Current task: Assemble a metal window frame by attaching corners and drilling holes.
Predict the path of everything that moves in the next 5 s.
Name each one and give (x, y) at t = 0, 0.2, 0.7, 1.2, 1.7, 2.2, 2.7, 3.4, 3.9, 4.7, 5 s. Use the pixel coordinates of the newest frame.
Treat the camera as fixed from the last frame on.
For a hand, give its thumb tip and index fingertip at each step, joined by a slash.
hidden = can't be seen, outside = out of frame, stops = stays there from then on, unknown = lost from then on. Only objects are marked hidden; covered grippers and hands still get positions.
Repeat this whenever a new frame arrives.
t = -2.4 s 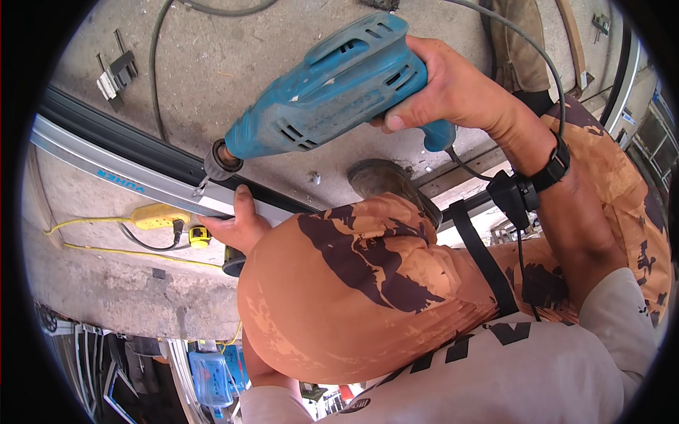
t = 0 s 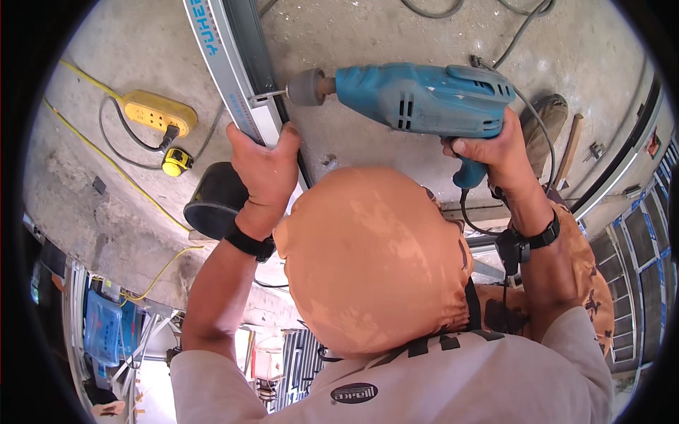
blue corded drill: (419, 101) (404, 103) (434, 88) outside hidden hidden hidden hidden hidden hidden hidden
aluminium window frame: (236, 64) (231, 59) (223, 43) (220, 44) (224, 50) (240, 30) (248, 25) (229, 26) (248, 7) hidden hidden
left hand: (291, 124)/(257, 121) (291, 122)/(256, 118) (287, 125)/(247, 115) (281, 123)/(239, 114) (284, 123)/(246, 116) (293, 115)/(258, 111) (300, 113)/(265, 112) (284, 104)/(251, 101) (285, 88)/(260, 84) unknown
right hand: (451, 147)/(452, 111) (439, 149)/(440, 112) (449, 136)/(442, 90) (552, 29)/(547, 8) (520, 45)/(550, 38) (565, 10)/(573, 7) (561, 56)/(573, 34) (628, 322)/(653, 312) (623, 285)/(632, 267) (488, 380)/(487, 364) (479, 409)/(475, 393)

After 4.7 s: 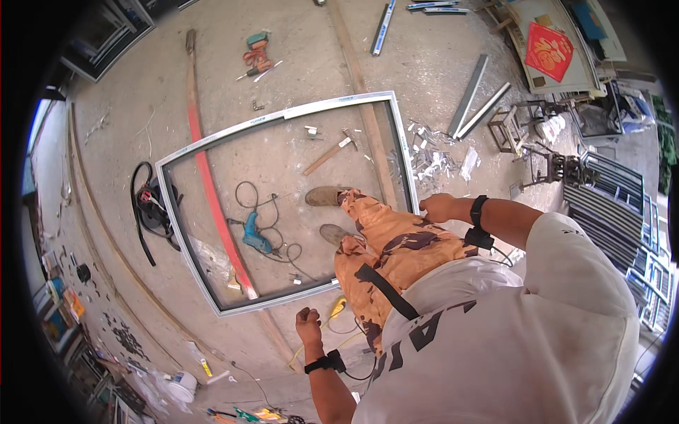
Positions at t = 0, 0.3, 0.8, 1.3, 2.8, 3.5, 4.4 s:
aluminium crossbar with red label: (484, 110) (484, 110) (484, 110) (484, 110) (484, 110) (460, 124) (540, 110)
left hand: (312, 309)/(309, 306) (294, 318)/(292, 316) (271, 233)/(269, 232) (340, 95)/(336, 96) (489, 111)/(487, 111) (463, 126)/(462, 127) (541, 121)/(537, 123)
right hand: (426, 216)/(427, 208) (431, 233)/(432, 227) (477, 213)/(475, 206) (487, 114)/(484, 112) (459, 53)/(451, 68) (478, 41)/(467, 53) (530, 84)/(521, 91)

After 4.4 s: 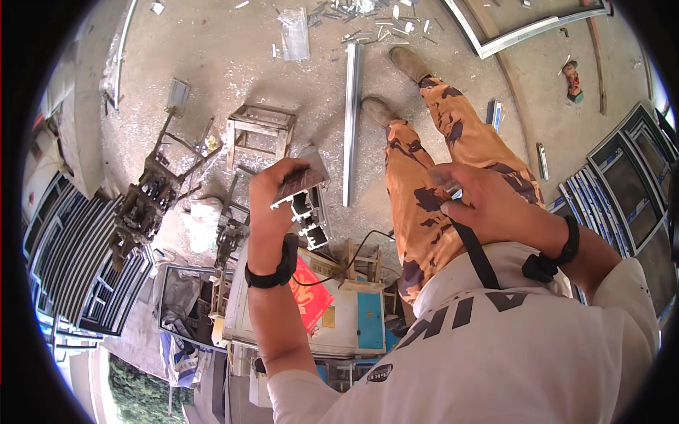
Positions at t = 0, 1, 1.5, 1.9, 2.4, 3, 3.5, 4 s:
aluminium crossbar with red label: (306, 201) (442, 182) (580, 81) (622, 69) hidden hidden hidden hidden
left hand: (308, 179)/(306, 167) (487, 172)/(491, 165) (601, 96)/(601, 97) (625, 50)/(621, 58) unknown
right hand: (450, 205)/(441, 173) (551, 227)/(560, 211) (654, 182)/(657, 181) unknown

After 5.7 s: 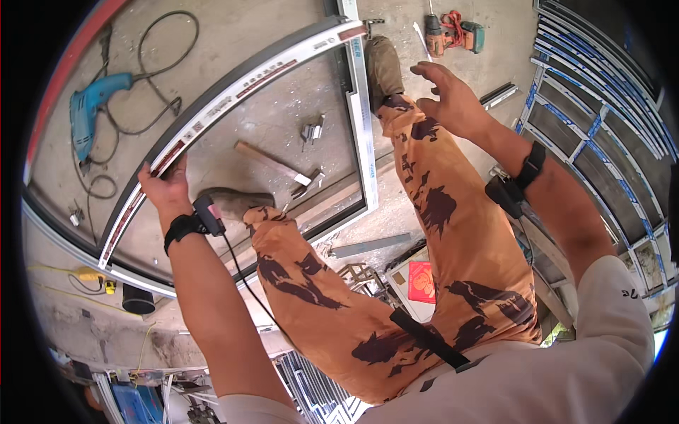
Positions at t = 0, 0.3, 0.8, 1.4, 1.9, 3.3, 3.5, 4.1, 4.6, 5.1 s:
aluminium crossbar with red label: (207, 114) (205, 123) (209, 122) (226, 135) (221, 141) (133, 313) stops
orange cordless drill: (453, 35) (453, 35) (453, 35) (452, 39) (450, 41) (596, 213) (610, 222) hidden hidden hidden
left hand: (148, 161)/(157, 150) (154, 159)/(163, 152) (283, 82)/(266, 58) (276, 124)/(280, 90) (275, 129)/(281, 90) (258, 314)/(247, 303) (247, 339)/(239, 328) (253, 362)/(248, 348) (225, 321)/(224, 306) (171, 324)/(172, 312)
right hand: (423, 97)/(416, 63) (445, 107)/(440, 84) (453, 82)/(451, 63) (438, 55)/(446, 31) (432, 60)/(441, 36) (550, 230)/(555, 203) (550, 252)/(566, 221) unknown

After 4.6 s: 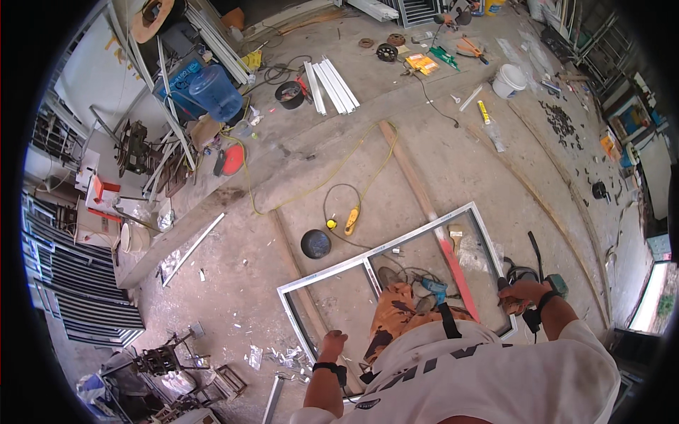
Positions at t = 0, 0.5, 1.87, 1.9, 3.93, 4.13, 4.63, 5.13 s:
aluminium window frame: (373, 252) (373, 252) (373, 252) (373, 252) (368, 280) (372, 282) (366, 276) (367, 277)
aluminium crossbar with red label: (373, 281) (373, 281) (373, 281) (373, 281) (374, 301) (374, 301) (369, 293) (365, 286)
orange cordless drill: (525, 291) (484, 201) (284, 138) (285, 146) (326, 217) stops
black bowl of screws: (315, 244) (315, 244) (315, 244) (315, 244) (315, 244) (315, 250) (344, 254) (352, 251)
left hand: (344, 341)/(338, 336) (347, 307)/(343, 305) (483, 212)/(482, 223) (502, 203)/(502, 210) (373, 297)/(373, 286) (380, 300)/(381, 290) (373, 293)/(373, 281) (368, 289)/(374, 283)
right hand: (499, 295)/(505, 300) (452, 203)/(471, 209) (281, 148)/(283, 132) (282, 157)/(284, 142) (284, 231)/(279, 231) (325, 248)/(315, 250) (343, 248)/(342, 249) (354, 243)/(353, 245)

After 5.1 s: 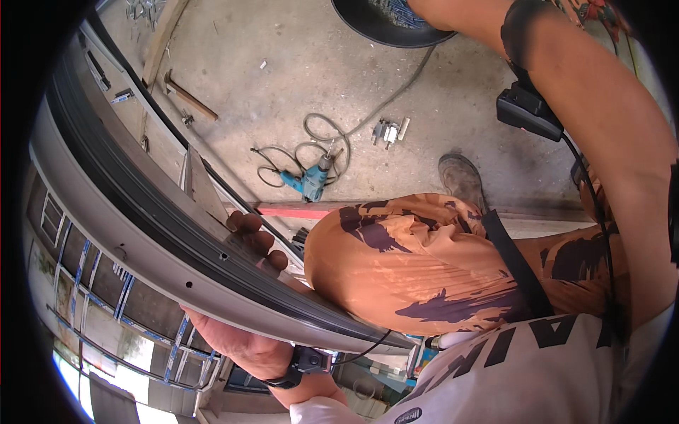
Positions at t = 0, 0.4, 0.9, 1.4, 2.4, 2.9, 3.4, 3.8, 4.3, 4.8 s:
aluminium window frame: (204, 267) (187, 271) (189, 271) (192, 270) (194, 263) (183, 265) (112, 205) (109, 188) (140, 186) (174, 302)
left hand: (175, 265)/(225, 212) (243, 310)/(200, 218) (172, 281)/(210, 214) (193, 286)/(205, 217) (179, 296)/(215, 211) (220, 323)/(193, 241) (230, 308)/(164, 267) (238, 295)/(159, 259) (266, 291)/(183, 215) (165, 224)/(192, 177)
right hand: (448, 23)/(443, 16) (437, 10)/(432, 4) (432, 10)/(429, 7) (410, 9)/(414, 8) (380, 7)/(385, 9) (215, 166)/(210, 165) (232, 219)/(218, 215) (236, 254)/(224, 239) (245, 243)/(240, 225) (269, 190)/(266, 178)

